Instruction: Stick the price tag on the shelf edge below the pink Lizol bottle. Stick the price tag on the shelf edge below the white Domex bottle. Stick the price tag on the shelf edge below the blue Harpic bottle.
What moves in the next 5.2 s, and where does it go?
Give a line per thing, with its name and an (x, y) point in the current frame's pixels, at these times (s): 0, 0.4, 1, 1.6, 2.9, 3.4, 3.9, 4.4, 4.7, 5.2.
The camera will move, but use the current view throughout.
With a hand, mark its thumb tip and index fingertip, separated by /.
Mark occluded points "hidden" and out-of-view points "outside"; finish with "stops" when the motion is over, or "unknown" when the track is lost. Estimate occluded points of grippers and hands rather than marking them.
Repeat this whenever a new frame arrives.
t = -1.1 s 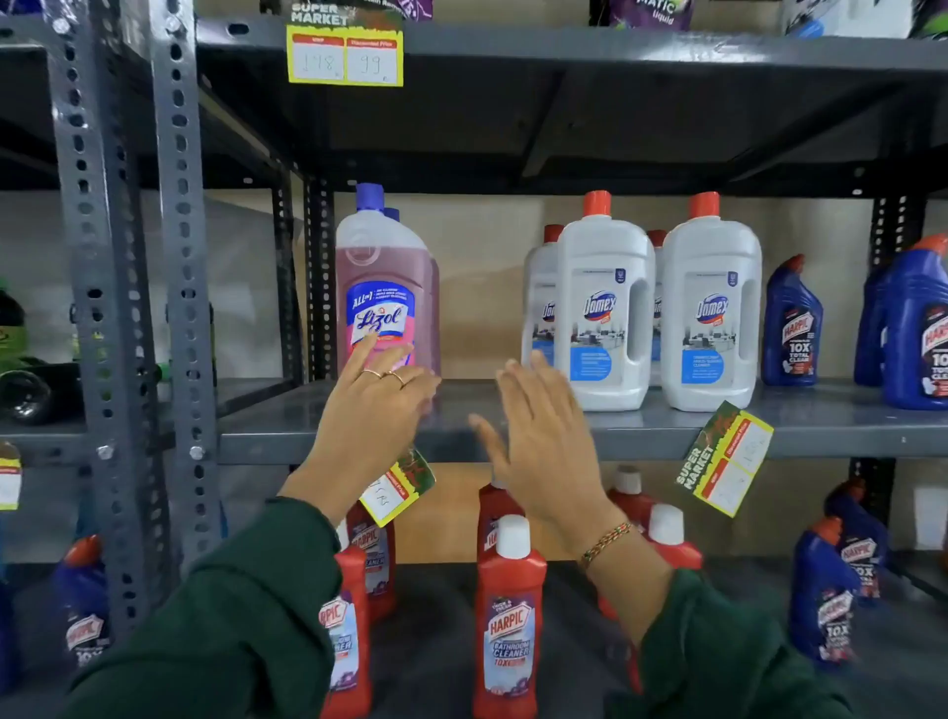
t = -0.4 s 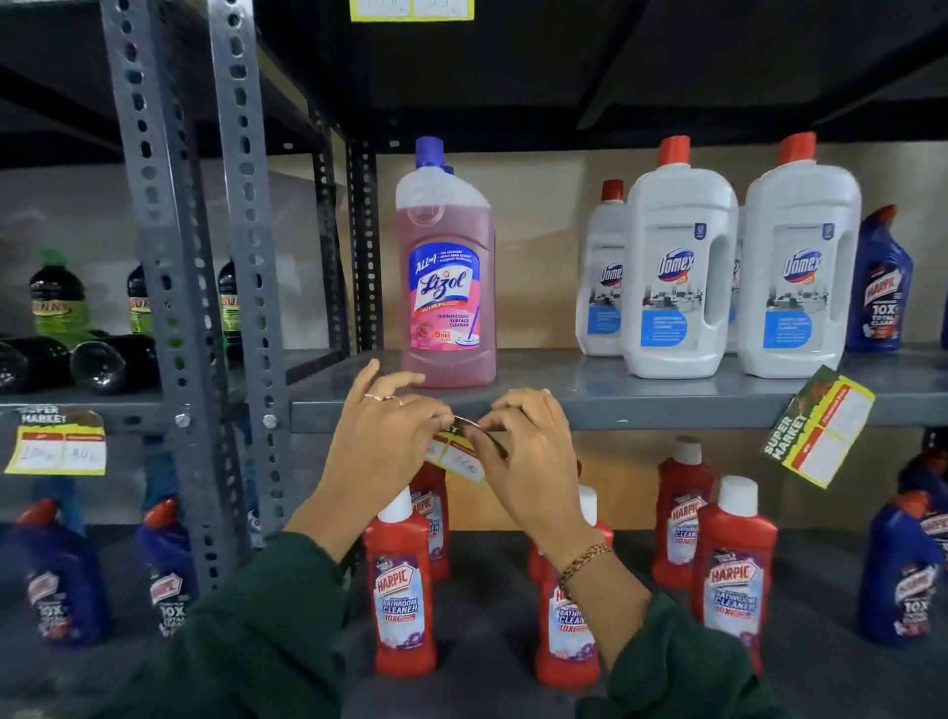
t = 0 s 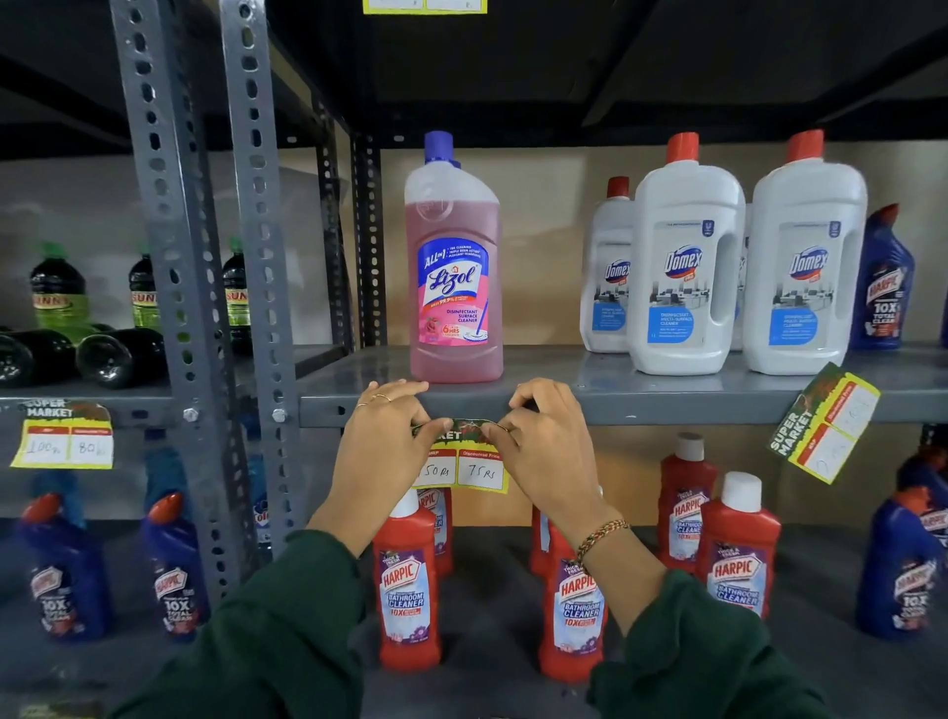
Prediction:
yellow supermarket price tag: (459, 457) (463, 437) (464, 436) (461, 435) (461, 435) (461, 435) (461, 435) hidden hidden hidden
yellow supermarket price tag: (827, 424) (827, 424) (827, 424) (826, 447) (832, 428) (826, 427) (842, 429) stops
left hand: (443, 423)/(423, 439) (443, 401)/(426, 418) (433, 398)/(431, 387) (798, 430)/(786, 464) (802, 391)/(772, 377) (809, 394)/(777, 387) (815, 387)/(787, 387) outside outside outside
right hand: (491, 431)/(509, 435) (486, 406)/(504, 414) (475, 404)/(509, 393) (803, 395)/(803, 377) (828, 392)/(844, 380) (828, 396)/(840, 388) (874, 391)/(853, 398) outside outside outside

